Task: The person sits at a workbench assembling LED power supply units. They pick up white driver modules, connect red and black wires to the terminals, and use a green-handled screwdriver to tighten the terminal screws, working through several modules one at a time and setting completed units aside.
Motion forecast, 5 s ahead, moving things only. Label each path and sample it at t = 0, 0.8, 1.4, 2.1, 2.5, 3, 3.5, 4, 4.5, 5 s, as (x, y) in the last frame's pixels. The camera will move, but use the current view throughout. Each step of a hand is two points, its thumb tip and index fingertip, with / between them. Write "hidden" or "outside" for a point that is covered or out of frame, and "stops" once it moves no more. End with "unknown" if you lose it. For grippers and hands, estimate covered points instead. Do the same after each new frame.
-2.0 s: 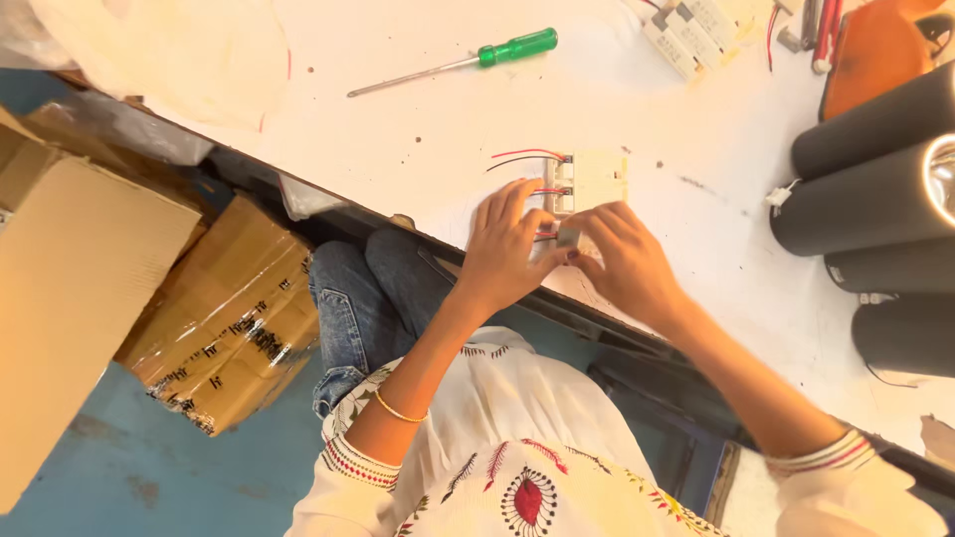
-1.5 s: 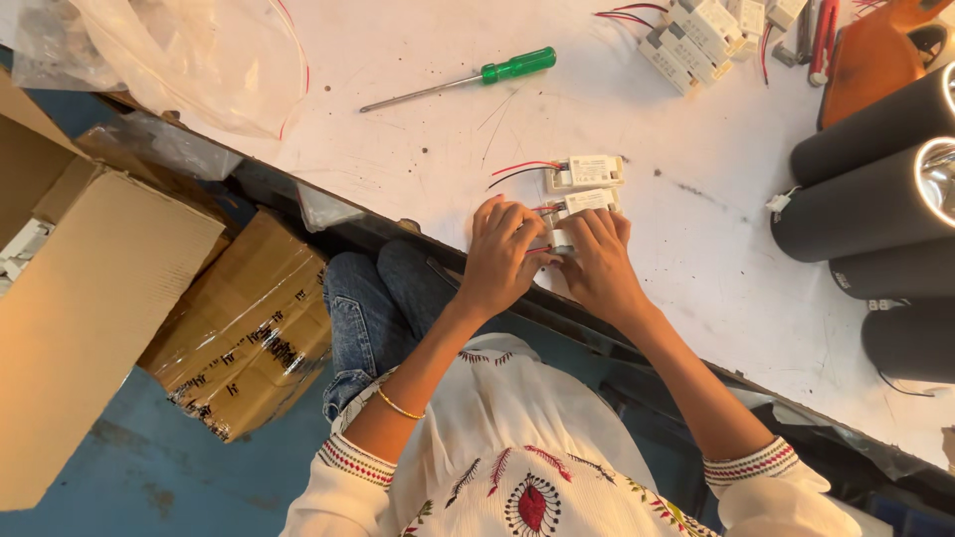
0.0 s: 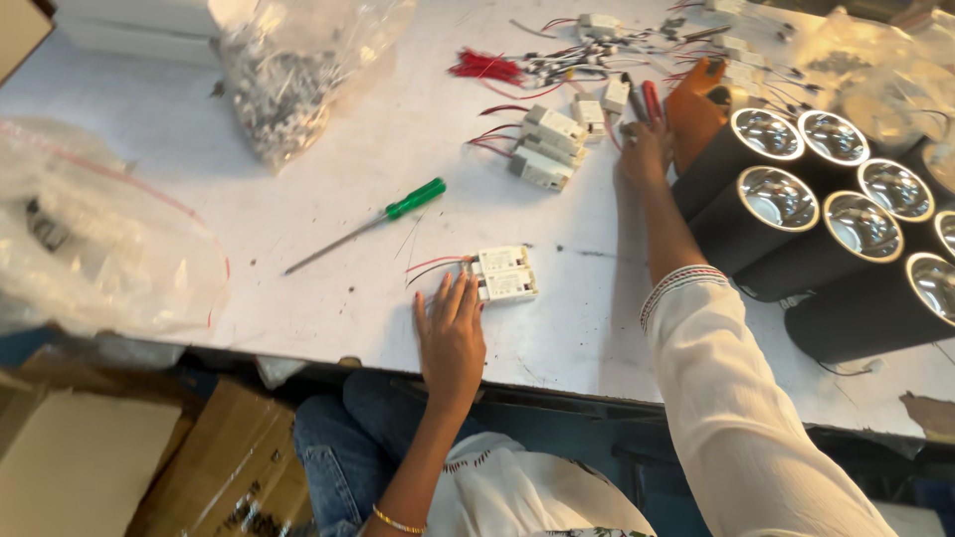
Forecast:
white LED driver module: (506, 286) (527, 309) (498, 319) (514, 305) (487, 301) (457, 296) (466, 298) (483, 287) (569, 262) (572, 157)
left hand: (480, 308)/(472, 281) (497, 316)/(495, 310) (476, 327)/(476, 322) (494, 319)/(492, 312) (463, 309)/(460, 302) (471, 300)/(457, 286) (476, 294)/(460, 280) (488, 283)/(473, 270) (495, 273)/(488, 262) (527, 277)/(513, 242)
right hand: (625, 119)/(627, 102) (538, 301)/(535, 272) (491, 349)/(471, 314) (520, 330)/(504, 300) (475, 317)/(470, 292) (477, 327)/(481, 287) (487, 328)/(488, 293) (501, 318)/(508, 278) (567, 282)/(595, 250) (572, 180)/(594, 151)

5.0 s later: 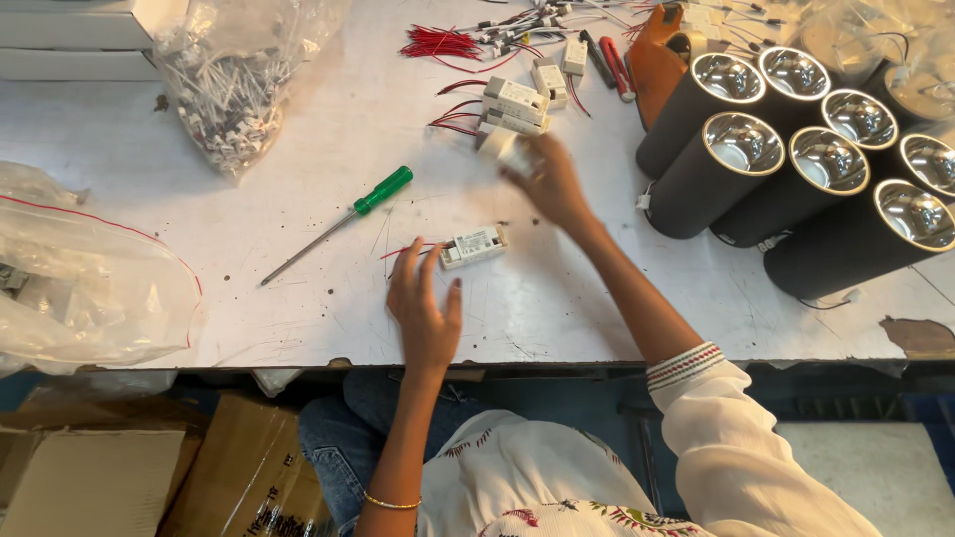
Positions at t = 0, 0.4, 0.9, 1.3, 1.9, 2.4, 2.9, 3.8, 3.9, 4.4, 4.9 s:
white LED driver module: (473, 246) (473, 246) (473, 246) (473, 246) (473, 246) (473, 246) (498, 228) (493, 224) (494, 224) (495, 222) (490, 242)
left hand: (457, 284)/(436, 249) (473, 281)/(453, 237) (477, 279)/(460, 249) (476, 264)/(468, 240) (467, 289)/(463, 265) (474, 270)/(449, 233) (462, 245)/(461, 242) (459, 243)/(462, 242) (460, 242)/(464, 243) (468, 246)/(467, 244) (476, 253)/(461, 240)
right hand: (500, 172)/(519, 138) (497, 146)/(501, 126) outside outside outside (477, 137)/(470, 126) (564, 269)/(536, 244) (478, 247)/(461, 223) (482, 247)/(462, 223) (487, 247)/(472, 225) (483, 264)/(478, 248)

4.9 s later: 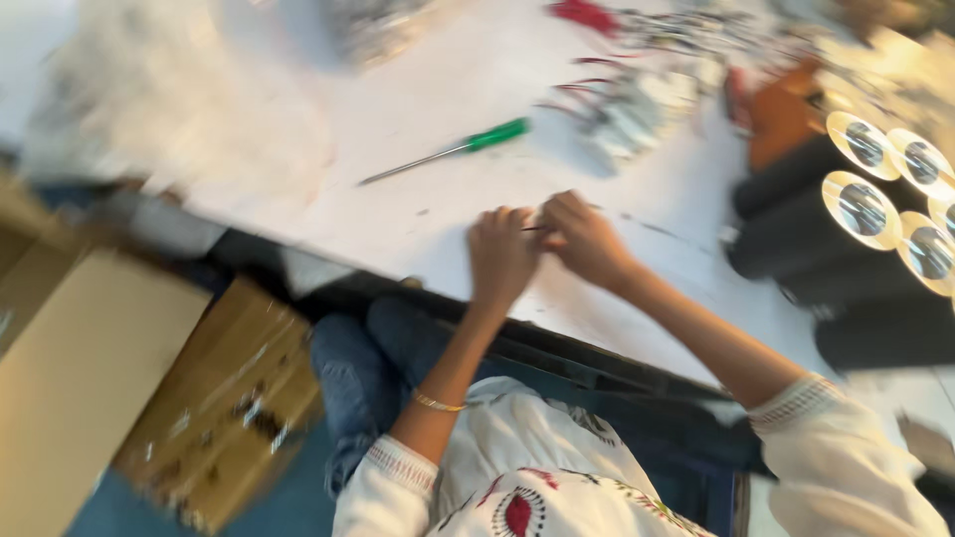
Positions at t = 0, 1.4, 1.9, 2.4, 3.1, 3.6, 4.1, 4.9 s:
white LED driver module: (549, 228) (493, 217) (554, 229) (570, 222) (590, 213) (578, 177) (606, 160) (606, 160)
white LED driver module: (657, 92) (657, 92) (657, 92) (657, 92) (657, 92) (657, 92) (644, 87) (626, 100)
white LED driver module: (635, 104) (635, 104) (635, 104) (635, 104) (635, 104) (635, 104) (648, 111) (682, 129)
left hand: (537, 234)/(526, 215) (468, 218)/(457, 209) unknown
right hand: (541, 247)/(543, 229) (493, 234)/(505, 204) (519, 227)/(526, 184) unknown

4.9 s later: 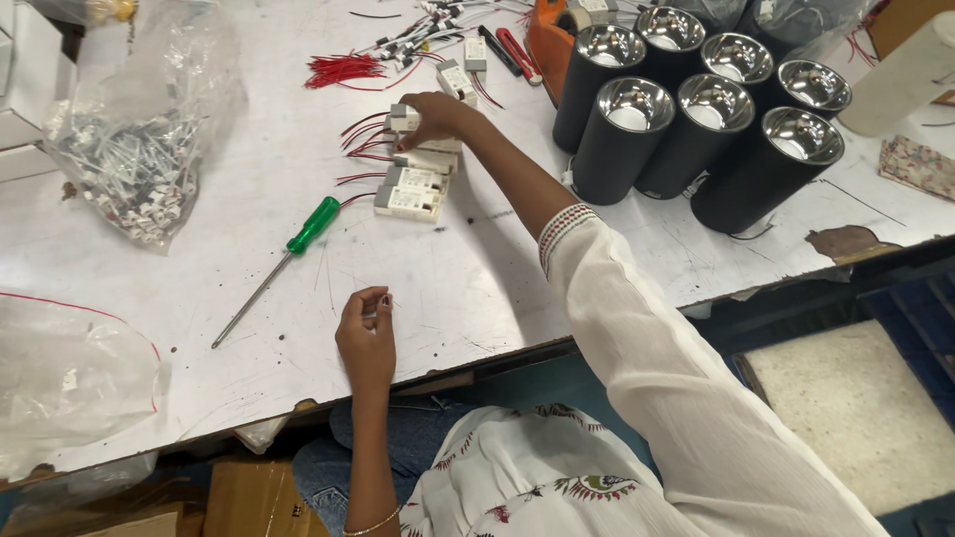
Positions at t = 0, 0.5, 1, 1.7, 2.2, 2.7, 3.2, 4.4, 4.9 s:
white LED driver module: (407, 203) (376, 272) (375, 275) (380, 269) (384, 264) (389, 260) (392, 260) (448, 264) (432, 235)
white LED driver module: (418, 180) (418, 180) (418, 180) (418, 180) (418, 180) (418, 180) (418, 180) (437, 231) (414, 217)
white LED driver module: (428, 160) (428, 160) (428, 160) (428, 160) (428, 160) (428, 160) (428, 160) (431, 208) (431, 207)
white LED driver module: (418, 119) (419, 196) (461, 128) (447, 188) (459, 171) (467, 131) (476, 153) hidden hidden
white LED driver module: (433, 143) (439, 228) (419, 142) stops
left hand: (386, 301)/(385, 291) (396, 301)/(368, 282) (397, 302)/(370, 283) (404, 296)/(376, 275) (406, 293)/(380, 272) (409, 290)/(384, 268) (413, 288)/(387, 266) (475, 263)/(413, 202) (466, 254)/(392, 205)
right hand: (385, 161)/(382, 95) (401, 227)/(414, 182) (428, 150)/(460, 137) (446, 206)/(446, 175) (449, 185)/(457, 179) (479, 140)/(476, 127) (455, 182)/(451, 143) (424, 117)/(434, 127) (389, 48)/(367, 34)

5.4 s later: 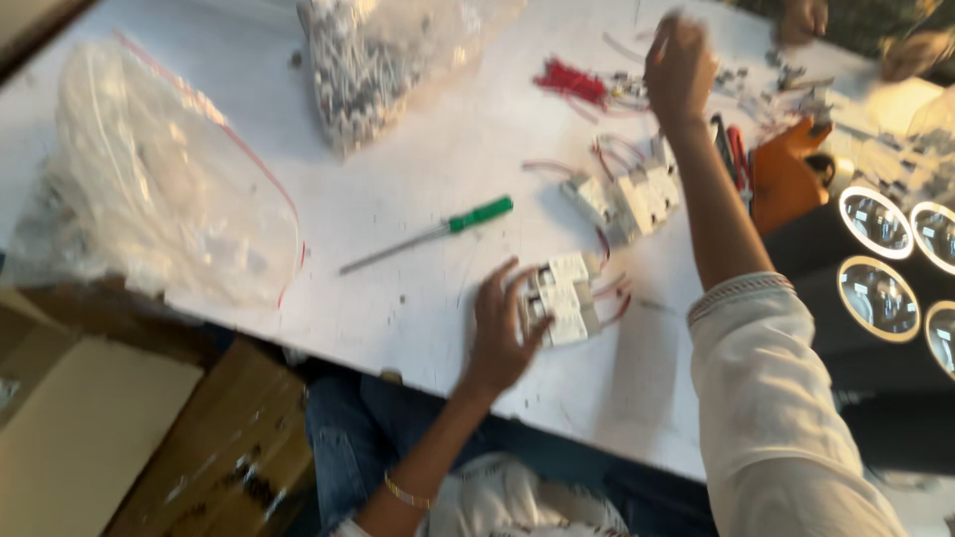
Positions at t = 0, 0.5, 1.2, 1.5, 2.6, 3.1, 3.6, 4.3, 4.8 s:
white LED driver module: (567, 325) (563, 353) (563, 353) (563, 353) (563, 353) (563, 353) (558, 368) (567, 392) (554, 392)
white wire lead with connector: hidden (504, 365) (547, 324) (528, 349) (542, 346) (503, 400) (486, 379) (495, 410) (478, 418)
white wire lead with connector: hidden (485, 275) (512, 331) (454, 280) stops
left hand: (553, 318)/(528, 271) (488, 282)/(510, 265) (510, 316)/(531, 298) (477, 279)/(499, 268) (543, 351)/(546, 341) (545, 397)/(547, 394) (535, 356)/(536, 352) (538, 397)/(539, 385) (530, 399)/(528, 388)
right hand: (655, 24)/(660, 18) (513, 389)/(510, 362) (581, 315)/(572, 309) (595, 329)/(589, 322) (568, 340)/(563, 339) (569, 381)/(563, 382) (567, 372)/(561, 347) (562, 402)/(563, 395) (559, 391)/(562, 369)

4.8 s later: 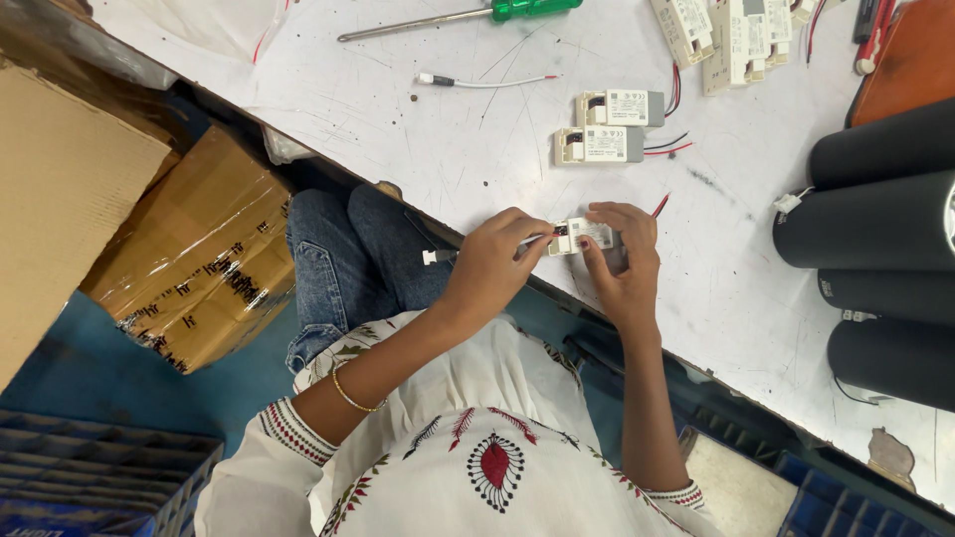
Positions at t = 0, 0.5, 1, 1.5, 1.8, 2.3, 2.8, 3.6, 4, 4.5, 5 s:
green-handled screwdriver: (485, 12) (485, 12) (485, 12) (485, 12) (485, 12) (485, 12) (485, 12) (809, 196) (712, 208) (672, 197) (680, 201)
white LED driver module: (585, 236) (581, 236) (582, 234) (584, 234) (583, 234) (583, 232) (579, 230) (583, 221) (577, 217) stops
white wire lead with connector: (489, 249) (479, 245) (481, 245) (484, 242) (483, 239) (482, 232) (480, 222) (489, 225) stops
left hand: (548, 242)/(548, 231) (540, 243)/(540, 236) (542, 240)/(540, 238) (544, 237)/(542, 235) (544, 233)/(544, 229) (546, 226)/(544, 225) (543, 221)/(539, 219) (556, 219)/(553, 219) (552, 221)/(552, 221) (549, 222)/(550, 219) (541, 233)/(551, 224)
right hand: (579, 240)/(590, 218) (573, 242)/(586, 218) (573, 242)/(584, 218) (567, 260)/(584, 218) (565, 259)/(583, 217) (561, 255)/(584, 216) (566, 110)/(568, 77) outside (909, 205)/(891, 247) outside/(846, 202) outside/(831, 210)

